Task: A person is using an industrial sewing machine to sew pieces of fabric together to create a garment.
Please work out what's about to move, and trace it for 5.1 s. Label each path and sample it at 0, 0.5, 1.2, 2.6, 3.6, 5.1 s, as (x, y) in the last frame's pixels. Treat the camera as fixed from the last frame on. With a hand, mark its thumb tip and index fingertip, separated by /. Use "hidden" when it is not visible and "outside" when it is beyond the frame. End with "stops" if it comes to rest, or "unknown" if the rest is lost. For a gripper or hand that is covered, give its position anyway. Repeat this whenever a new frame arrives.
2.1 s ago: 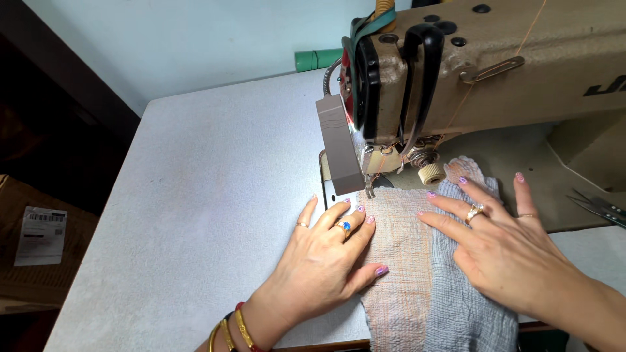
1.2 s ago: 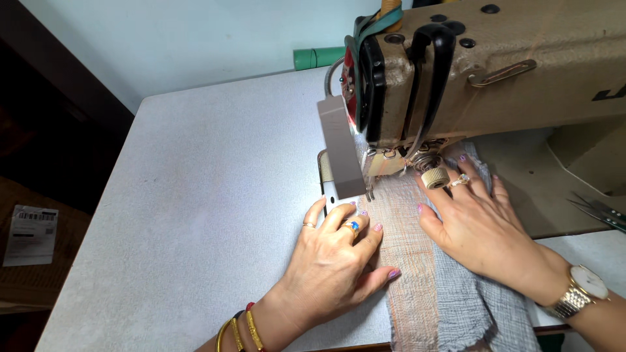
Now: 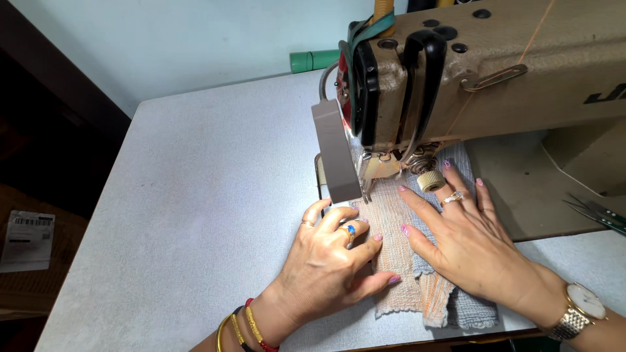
peach and blue-grey fabric piece: (419, 215) (411, 203) (402, 188) (397, 164) (273, 195) (351, 278)
left hand: (398, 277)/(375, 246) (391, 260)/(365, 258) (382, 255)/(373, 242) (355, 156)/(349, 148) (309, 210)/(301, 210) (430, 309)/(396, 263)
right hand: (409, 235)/(403, 193) (401, 213)/(398, 180) (397, 182)/(393, 164) (433, 174)/(438, 168) (420, 160)/(432, 172) (417, 203)/(377, 205)

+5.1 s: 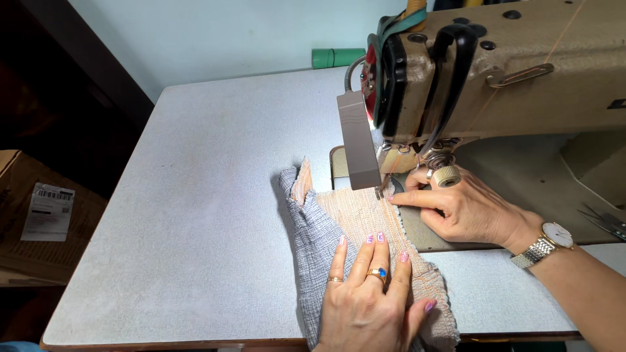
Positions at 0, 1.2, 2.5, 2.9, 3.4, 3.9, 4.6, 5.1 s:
peach and blue-grey fabric piece: (360, 269) (334, 245) (346, 245) (353, 239) (355, 232) (353, 220) (348, 191) (346, 172)
left hand: (436, 304)/(406, 257) (370, 291)/(370, 257) (403, 269)/(391, 232) (401, 275)/(392, 234) (404, 294)/(395, 252) (390, 265)/(388, 240) (379, 229)/(376, 211) (372, 205)/(367, 193)
right hand: (430, 201)/(391, 201) (421, 209)/(382, 208) (431, 193)/(401, 194) (437, 190)/(408, 191) (438, 195)/(405, 197) (429, 210)/(398, 217) stops

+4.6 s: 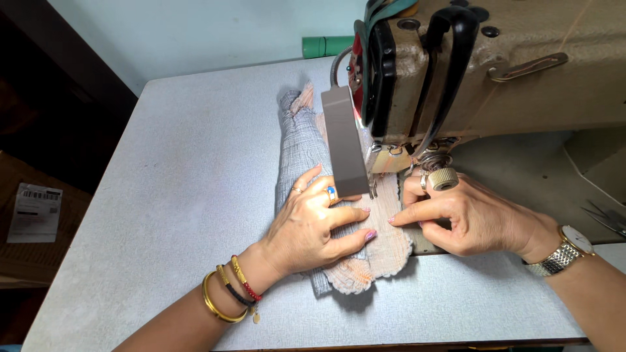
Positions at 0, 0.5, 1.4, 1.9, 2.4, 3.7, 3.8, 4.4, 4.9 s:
peach and blue-grey fabric piece: (337, 194) (335, 173) (333, 140) (327, 131) (291, 158) (394, 288) (413, 288) (430, 279) (432, 255)
left hand: (371, 235)/(368, 215) (364, 208)/(358, 195) (358, 173)/(357, 168) (346, 162)/(346, 159) (328, 187)/(327, 166) (366, 307)/(378, 249) (387, 314)/(390, 249) (419, 305)/(393, 245) (398, 278)/(379, 230)
right hand: (423, 216)/(392, 224) (421, 216)/(390, 225) (418, 208)/(381, 201) (415, 202)/(382, 190) (417, 196)/(387, 183) (444, 257)/(411, 223) (453, 247)/(416, 216) (425, 245)/(421, 200) (419, 218)/(414, 172)

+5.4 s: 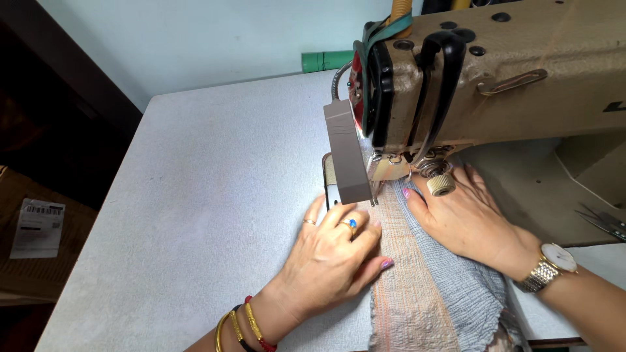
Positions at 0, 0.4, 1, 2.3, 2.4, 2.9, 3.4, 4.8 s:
peach and blue-grey fabric piece: (425, 240) (421, 226) (419, 213) (403, 187) (403, 184) (395, 168) (383, 160) (296, 162)
left hand: (392, 264)/(375, 229) (397, 270)/(381, 226) (393, 276)/(384, 225) (371, 231)/(367, 213) (368, 229)/(368, 210) (358, 204)/(360, 193) (360, 137)/(352, 108) (295, 177)/(296, 146)
right hand: (411, 199)/(413, 180) (408, 212)/(408, 183) (419, 226)/(399, 184) (414, 213)/(399, 179) (415, 210)/(399, 179) (402, 187)/(412, 191) (403, 183)/(415, 195) (425, 181)/(408, 177)

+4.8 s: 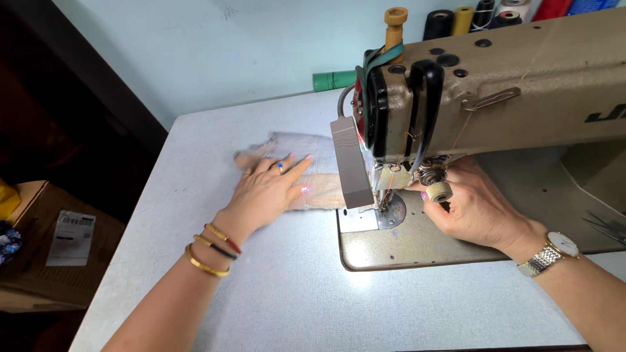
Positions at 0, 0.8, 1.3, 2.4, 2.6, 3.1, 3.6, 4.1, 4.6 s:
peach and blue-grey fabric piece: (308, 174) (399, 174) (304, 174) (362, 284) (366, 283) (368, 271) (369, 258) (366, 250) (362, 237)
left hand: (307, 188)/(308, 159) (357, 145)/(358, 144) (322, 178)/(293, 157) (435, 348)/(411, 288) (435, 342)/(418, 291) (437, 322)/(421, 278) (427, 308)/(415, 264) (405, 291)/(394, 252) (393, 266)/(373, 243)
right hand: (429, 190)/(412, 186) (366, 237)/(381, 211) (395, 239)/(377, 222) (403, 227)/(398, 223) (406, 226)/(402, 223) (404, 217)/(392, 206) (408, 221)/(399, 209) (409, 229)/(395, 211) (410, 219)/(399, 206)

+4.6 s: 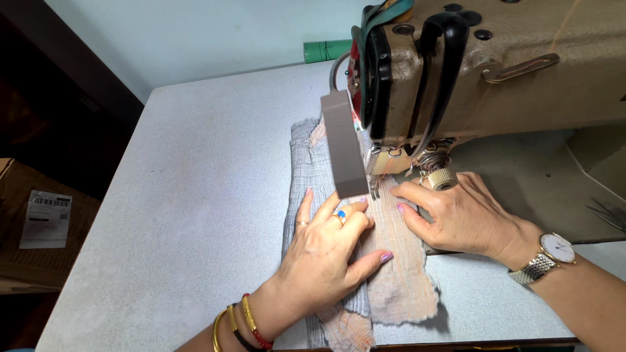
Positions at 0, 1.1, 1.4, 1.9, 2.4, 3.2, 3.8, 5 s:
peach and blue-grey fabric piece: (354, 225) (345, 186) (344, 176) (342, 161) (339, 146) (315, 146) (323, 271) (421, 280)
left hand: (387, 258)/(366, 233) (374, 202)/(364, 176) (375, 213)/(364, 174) (365, 203)/(358, 162) (365, 181)/(362, 152) (346, 179)/(330, 143) (359, 278)/(322, 232) (411, 301)/(383, 239)
right hand: (406, 205)/(394, 191) (400, 219)/(405, 214) (400, 216)/(399, 207) (403, 206)/(404, 202) (400, 206)/(405, 211) (392, 195)/(388, 187) (375, 296)/(376, 257) (438, 269)/(426, 236)

